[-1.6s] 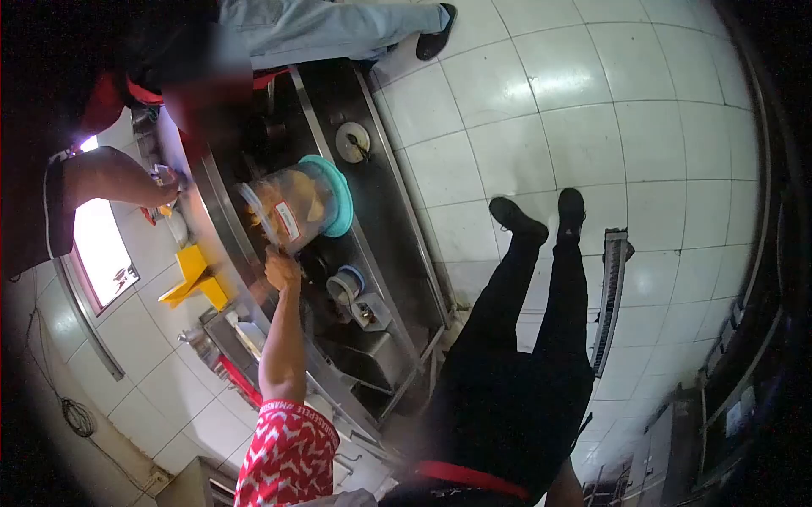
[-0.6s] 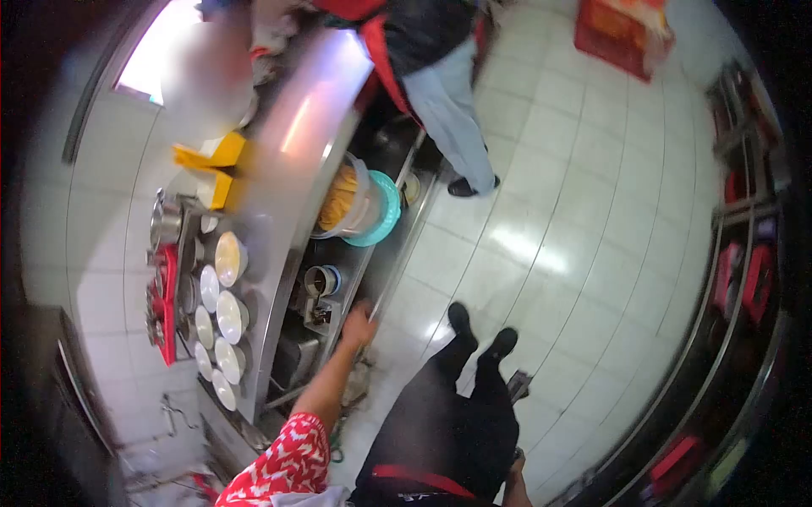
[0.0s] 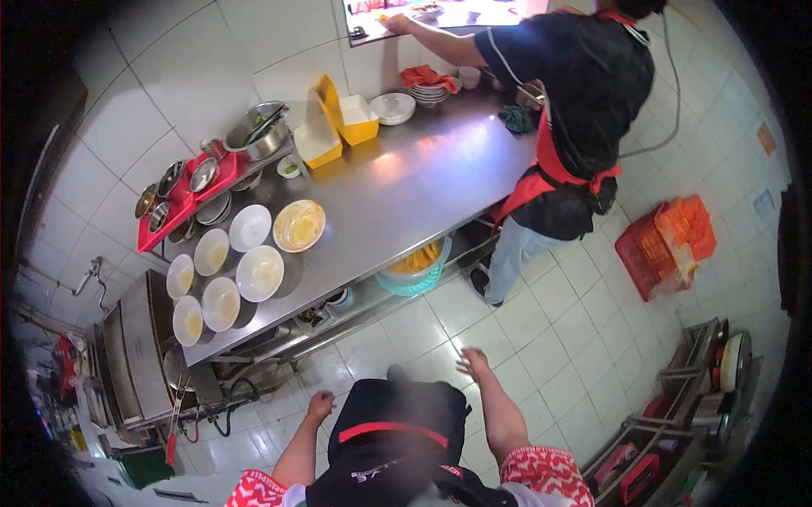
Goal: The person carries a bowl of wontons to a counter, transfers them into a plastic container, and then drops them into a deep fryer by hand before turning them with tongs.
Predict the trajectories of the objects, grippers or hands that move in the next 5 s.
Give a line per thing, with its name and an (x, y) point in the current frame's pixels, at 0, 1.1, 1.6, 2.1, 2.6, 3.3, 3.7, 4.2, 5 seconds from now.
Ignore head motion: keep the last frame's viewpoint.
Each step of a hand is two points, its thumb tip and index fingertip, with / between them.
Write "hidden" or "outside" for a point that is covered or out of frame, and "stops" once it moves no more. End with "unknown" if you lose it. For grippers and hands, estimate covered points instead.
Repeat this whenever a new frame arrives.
clear round tub of yellow wontons: (414, 261) (442, 288) (486, 303) (506, 309) (563, 395) (669, 421) (677, 423) (686, 424) (689, 424)
left hand: (333, 397)/(332, 398) (395, 439)/(396, 441) (427, 326)/(417, 320) (471, 286)/(467, 277) (550, 353)/(553, 346) (669, 389)/(671, 386) (678, 395)/(679, 388) (688, 392)/(689, 392) (704, 384)/(700, 384)
right hand: (463, 351)/(466, 349) (477, 302)/(475, 294) (524, 332)/(523, 323) (507, 364)/(517, 354) (533, 432)/(540, 430) (598, 462)/(594, 460) (635, 459)/(628, 460) (681, 456)/(677, 456) (692, 447)/(688, 446)

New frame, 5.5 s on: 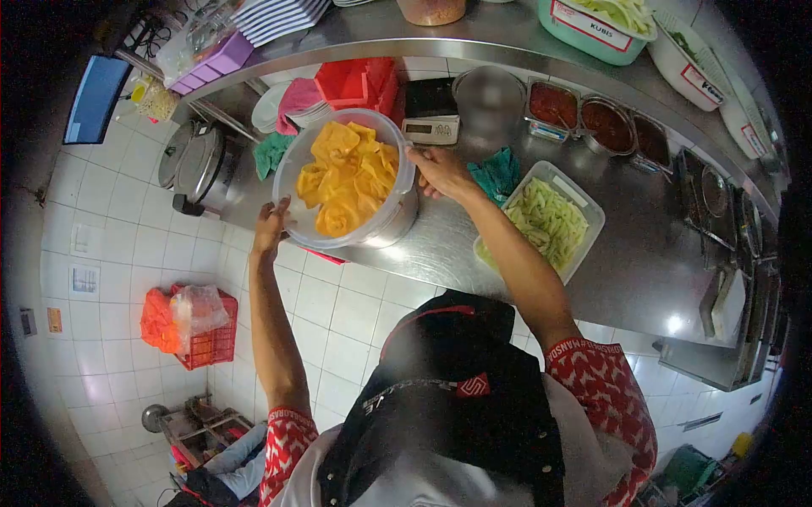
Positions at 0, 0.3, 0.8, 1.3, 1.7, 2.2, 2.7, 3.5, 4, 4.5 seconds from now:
clear round tub of yellow wontons: (346, 179) (343, 175) (343, 178) (340, 186) (297, 204) (285, 330) (318, 441) (322, 481) (319, 505) outside
left hand: (287, 201)/(281, 202) (282, 202)/(283, 203) (284, 200)/(284, 202) (280, 210)/(280, 214) (258, 243)/(253, 242) (276, 373)/(278, 375) (348, 478)/(350, 470) (407, 387)/(407, 382) outside (410, 461)/(412, 455)
right hand: (404, 154)/(417, 160) (392, 153)/(407, 137) (396, 162)/(410, 148) (394, 166)/(405, 151) (338, 162)/(344, 146) (299, 277)/(292, 274) (298, 406)/(295, 405) (304, 473)/(301, 469) (305, 492)/(303, 490) (315, 505)/(313, 502)

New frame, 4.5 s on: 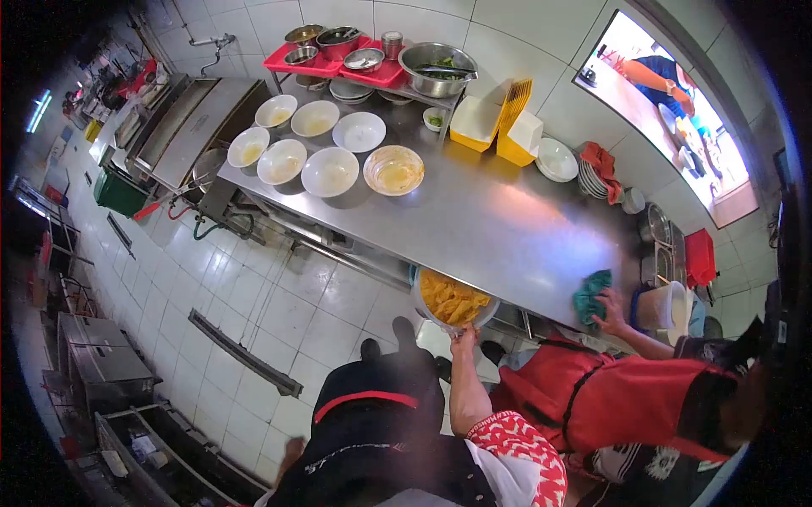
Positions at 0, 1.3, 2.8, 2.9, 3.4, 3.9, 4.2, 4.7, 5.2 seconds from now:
round perforated steel strainer: (100, 481) (100, 481) (100, 481) (100, 481) (100, 481) (100, 481) (96, 473) (118, 495) (129, 498)
left hand: (298, 432)/(299, 433) (354, 435)/(359, 433) unknown
right hand: (464, 323)/(471, 320) (460, 292)/(453, 298) (193, 390)/(197, 391) (164, 412)/(168, 412) (125, 441)/(129, 440) (102, 465)/(107, 465) (108, 464)/(110, 463) (114, 482)/(116, 480) (120, 473)/(117, 471)

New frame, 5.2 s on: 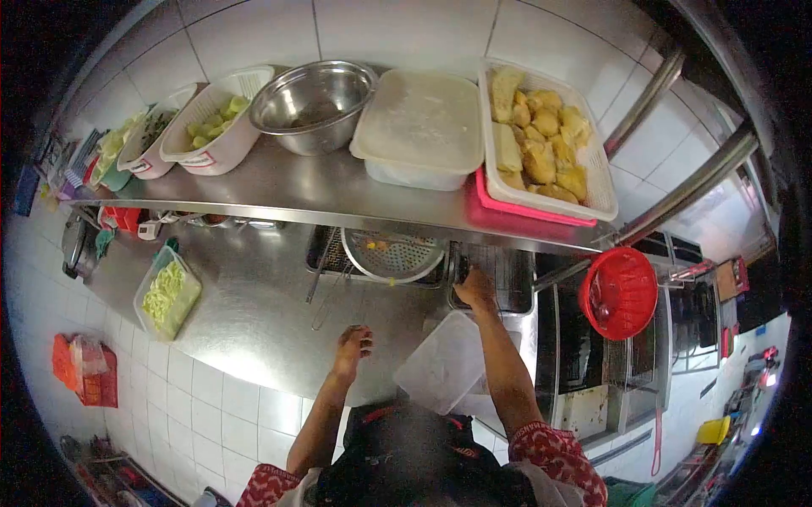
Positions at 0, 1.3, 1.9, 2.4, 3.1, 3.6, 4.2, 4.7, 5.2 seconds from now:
plain metal tongs: (462, 264) (430, 251) (430, 251) (430, 251) (430, 251) (430, 251) hidden hidden hidden
steel tray with wire rack: (495, 278) (495, 278) (492, 265) (502, 324) (535, 460) (609, 479) (666, 435) (673, 351) (660, 331)
rectangular plastic container of raw wontons: (443, 363) (438, 360) (442, 368) (396, 434) (459, 487) (579, 465) (609, 429) (598, 431) (608, 432)
translucent rectangular plastic lid: (443, 361) (439, 360) (445, 368) (400, 437) (465, 491) (584, 468) (615, 430) (604, 430) (614, 430)
left hand: (362, 331)/(366, 329) (414, 383)/(397, 370) (407, 396)/(408, 387) (368, 475)/(370, 456) outside/(418, 496) (562, 488)/(554, 474) (599, 461)/(594, 449) (597, 462)/(584, 455) (611, 460)/(596, 461)
right hand: (456, 282)/(470, 274) (480, 311)/(494, 298) (507, 303)/(506, 305) (521, 366)/(520, 371) (549, 499)/(548, 499) outside (658, 467)/(659, 466) (679, 379)/(678, 381) (671, 358)/(669, 357)

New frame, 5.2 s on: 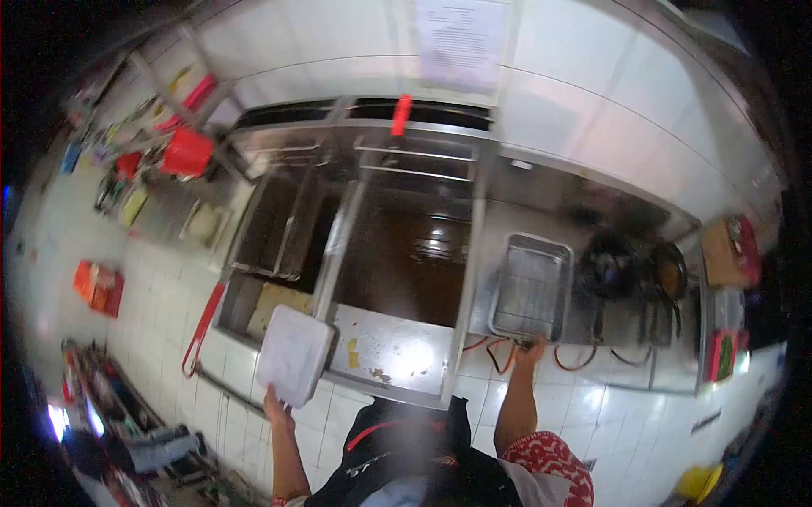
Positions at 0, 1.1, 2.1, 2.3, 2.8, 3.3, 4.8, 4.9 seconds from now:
rectangular plastic container of raw wontons: (294, 355) (307, 344) (320, 335) (321, 334) (307, 349) (299, 357) stops
translucent rectangular plastic lid: (294, 354) (311, 339) (317, 334) (306, 339) (297, 339) (342, 349) (327, 341) (319, 344)
thin white liner sheet: hidden hidden hidden hidden (235, 378) (249, 375) (218, 354) (208, 365)
left hand: (269, 385)/(274, 385) (269, 387)/(272, 372) (272, 380)/(281, 370) (276, 380)/(280, 368) (265, 383)/(277, 372) (273, 392)/(259, 381) (245, 389)/(241, 373) (236, 402)/(231, 385)
right hand: (541, 334)/(539, 333) (271, 395)/(260, 373) (246, 385)/(253, 380) (241, 386)/(246, 381) (239, 390)/(238, 389) (301, 352)/(307, 356) (298, 340)/(321, 352) (286, 344)/(315, 357)

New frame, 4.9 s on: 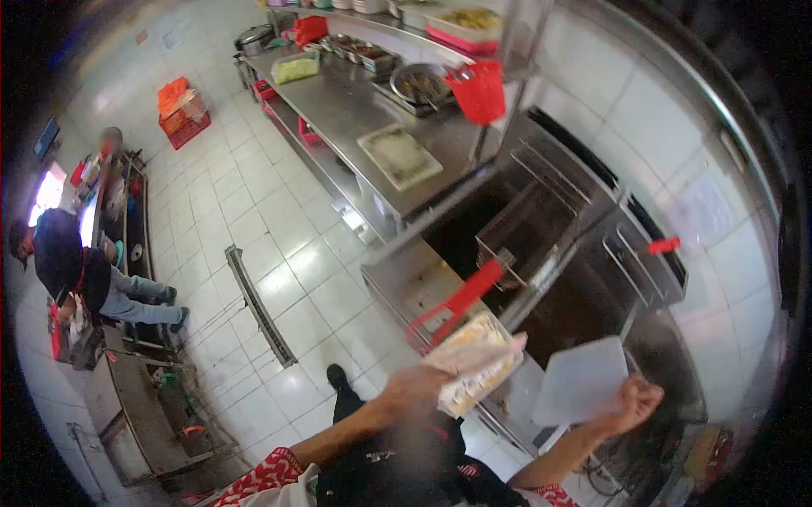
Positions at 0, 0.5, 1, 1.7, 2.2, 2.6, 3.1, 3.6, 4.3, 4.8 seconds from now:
translucent rectangular plastic lid: (582, 382) (511, 342) (368, 151) (364, 119) (353, 114) stops
thin white liner sheet: (476, 355) (271, 319) (279, 211) (358, 121) (355, 113) stops
red-handled tongs: (653, 248) (653, 248) (653, 248) (653, 248) (653, 248) (653, 248) (653, 248) (653, 248) (645, 245) (681, 249)
left hand: (437, 396)/(448, 377) (253, 304)/(254, 299) (256, 201)/(255, 200) (327, 134)/(328, 140) (288, 240)/(289, 244) (280, 311)/(279, 311) (296, 338)/(294, 337) (439, 365)/(447, 359) (457, 362)/(462, 347) (447, 373)/(452, 354)
right hand: (633, 385)/(637, 399) (579, 407)/(604, 377) (307, 112)/(335, 92) (334, 116)/(346, 112) (319, 175)/(325, 172) (294, 262)/(295, 259) (323, 357)/(330, 357) (575, 346)/(578, 332) (657, 242)/(659, 238) (708, 246)/(711, 239)

